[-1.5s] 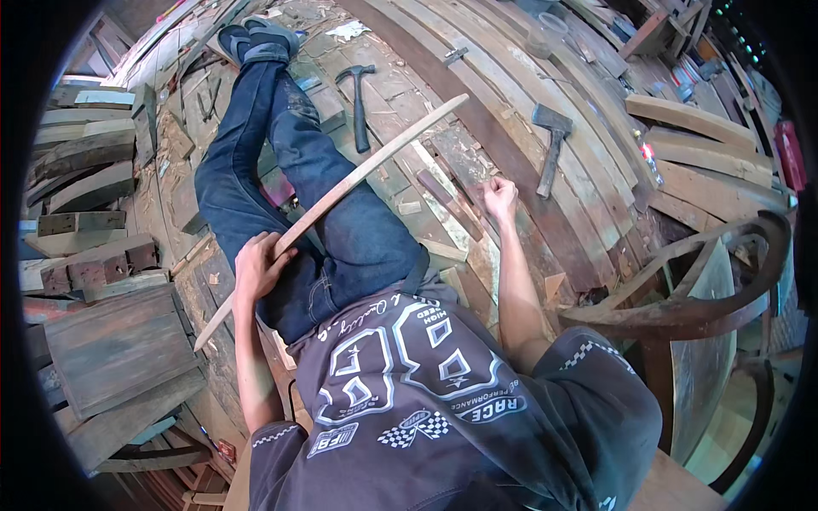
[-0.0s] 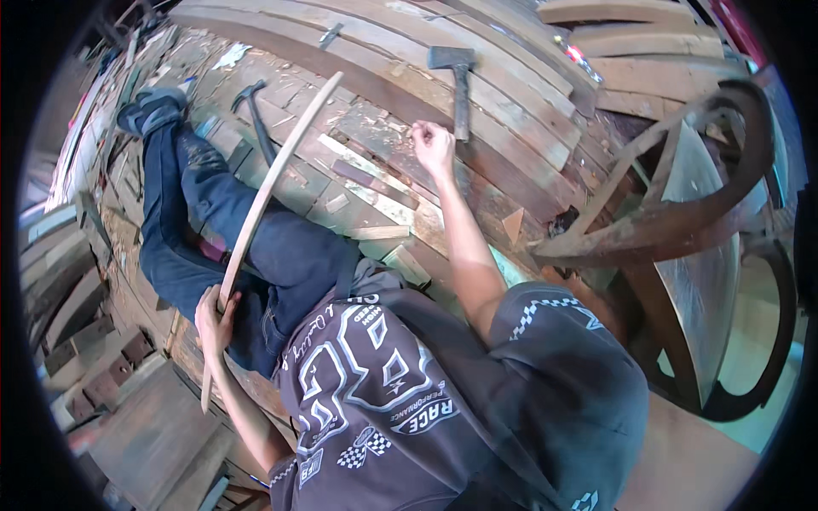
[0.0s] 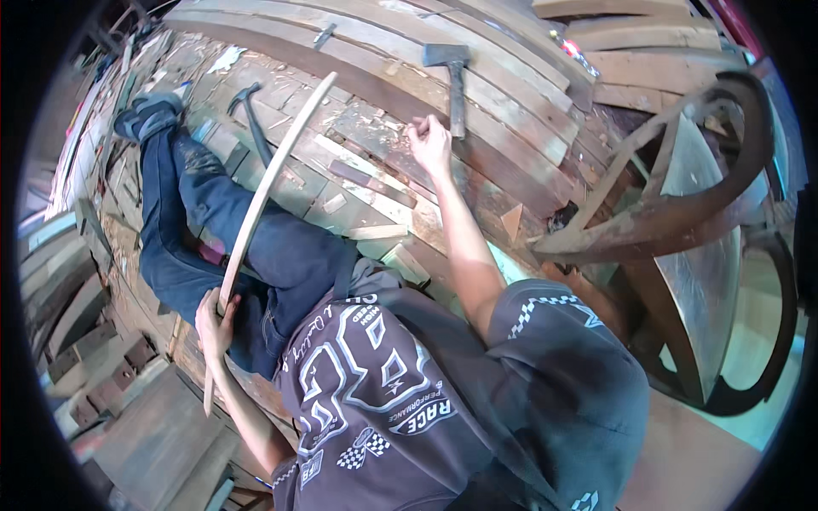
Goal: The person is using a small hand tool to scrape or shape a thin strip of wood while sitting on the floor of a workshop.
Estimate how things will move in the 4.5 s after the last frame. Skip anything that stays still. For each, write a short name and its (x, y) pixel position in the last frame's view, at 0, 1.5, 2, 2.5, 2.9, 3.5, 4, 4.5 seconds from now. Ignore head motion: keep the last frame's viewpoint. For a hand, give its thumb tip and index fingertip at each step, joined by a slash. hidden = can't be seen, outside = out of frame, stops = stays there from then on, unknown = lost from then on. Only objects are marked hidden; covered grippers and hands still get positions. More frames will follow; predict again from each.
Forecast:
long thin wooden strip: (257, 204) (260, 202) (259, 206) (260, 210) (258, 222) (257, 231) (260, 219) (260, 218)
left hand: (237, 296)/(225, 297) (236, 296)/(225, 301) (236, 297)/(226, 299) (235, 300)/(226, 295) (241, 296)/(230, 293) (256, 257)/(242, 262) (257, 275)/(232, 261) (226, 282)/(225, 299)
right hand: (418, 126)/(419, 131) (425, 116)/(413, 103) (406, 120)/(398, 113) (406, 136)/(397, 115) (381, 165)/(388, 154) (383, 194)/(399, 179) (380, 192)/(392, 180) (379, 196)/(390, 183)

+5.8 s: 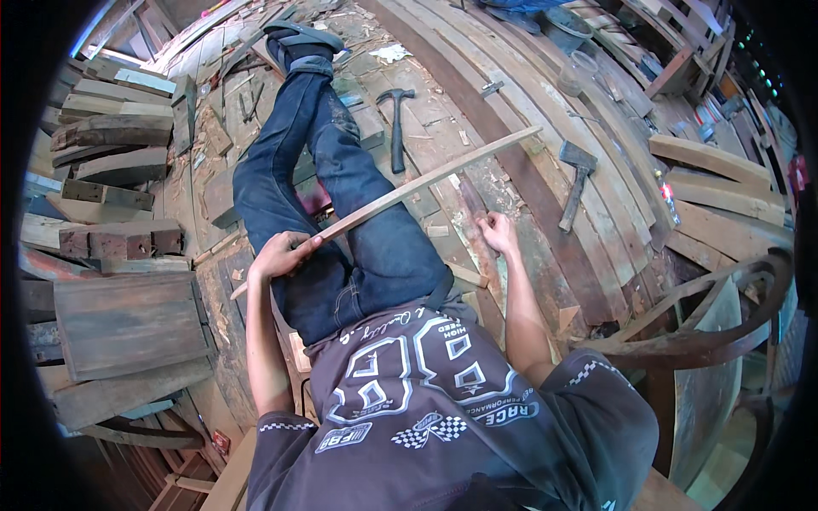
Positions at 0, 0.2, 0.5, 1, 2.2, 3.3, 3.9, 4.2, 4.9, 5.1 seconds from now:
right hand: (476, 221)/(486, 225) (476, 218)/(486, 223) (475, 220)/(485, 226) (473, 223)/(483, 227) (425, 187)/(428, 189) stops

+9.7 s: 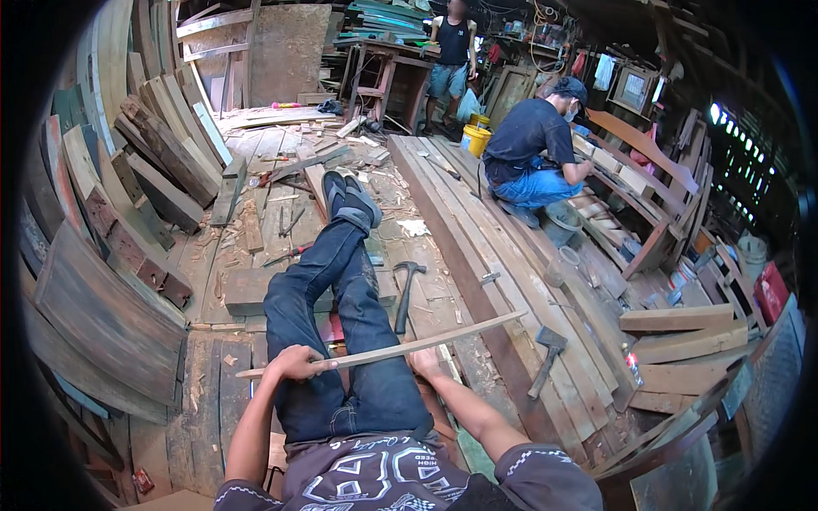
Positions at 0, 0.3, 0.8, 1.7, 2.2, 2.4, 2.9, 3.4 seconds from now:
right hand: (410, 352)/(412, 354) (410, 350)/(411, 353) (409, 349)/(411, 351) (411, 350)/(416, 347) (463, 380)/(479, 379) (458, 394)/(478, 398) (451, 404)/(472, 405) (469, 399)/(476, 400)

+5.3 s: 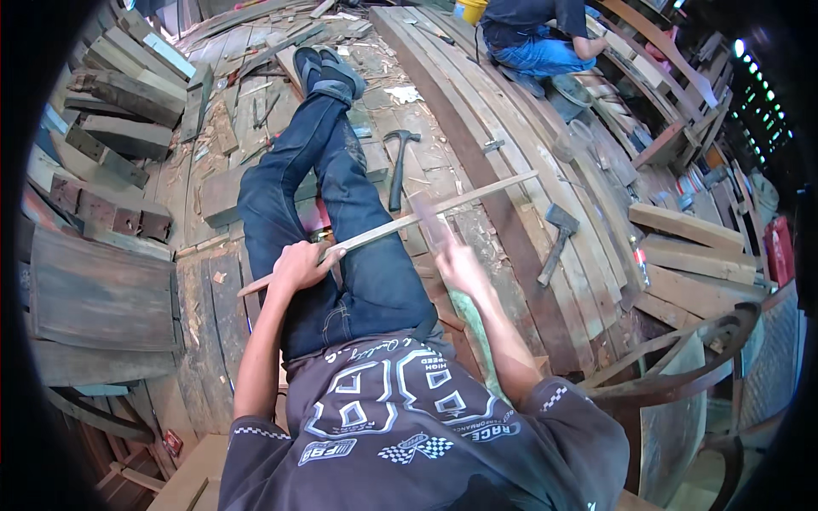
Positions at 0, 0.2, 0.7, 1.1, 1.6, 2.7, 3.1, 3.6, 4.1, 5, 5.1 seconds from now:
dark brown sanding block: (432, 226) (490, 201) (438, 228) (461, 216) (427, 234) (463, 221) stops
left hand: (341, 253)/(334, 245) (343, 251)/(329, 248) (356, 241)/(344, 244) (366, 244)/(347, 248) (363, 244)/(344, 244) (359, 193)/(335, 194) (188, 496)/(193, 479) unknown
right hand: (439, 252)/(445, 222) (475, 225)/(488, 204) (452, 246)/(459, 224) (458, 230)/(465, 203) (447, 240)/(452, 212) (463, 233)/(470, 206) stops

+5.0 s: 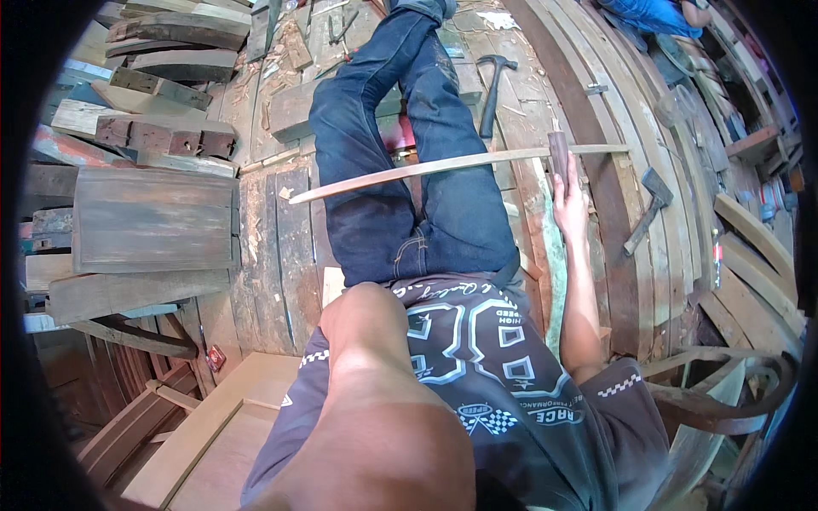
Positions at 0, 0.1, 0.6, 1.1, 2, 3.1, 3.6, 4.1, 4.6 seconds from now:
long thin wooden strip: (458, 161) (458, 161) (458, 161) (464, 158) (465, 160) (466, 162) (465, 161) (472, 194) (471, 196)
dark brown sanding block: (560, 160) (559, 159) (558, 161) (556, 160) (533, 170) (558, 171) (536, 174) (571, 191) (569, 194)
left hand: outside outside (181, 498)/(153, 478) (404, 160)/(384, 165) (414, 162)/(386, 172) (420, 168)/(393, 171) (422, 168)/(392, 171) (426, 195)/(395, 201) (437, 198)/(403, 204)
right hand: (558, 176)/(572, 151) (557, 176)/(571, 151) (556, 176)/(572, 151) (555, 176)/(567, 148) (544, 190)/(551, 157) (553, 192)/(566, 161) (543, 194)/(556, 163) (565, 213)/(581, 178) (559, 222)/(577, 186)

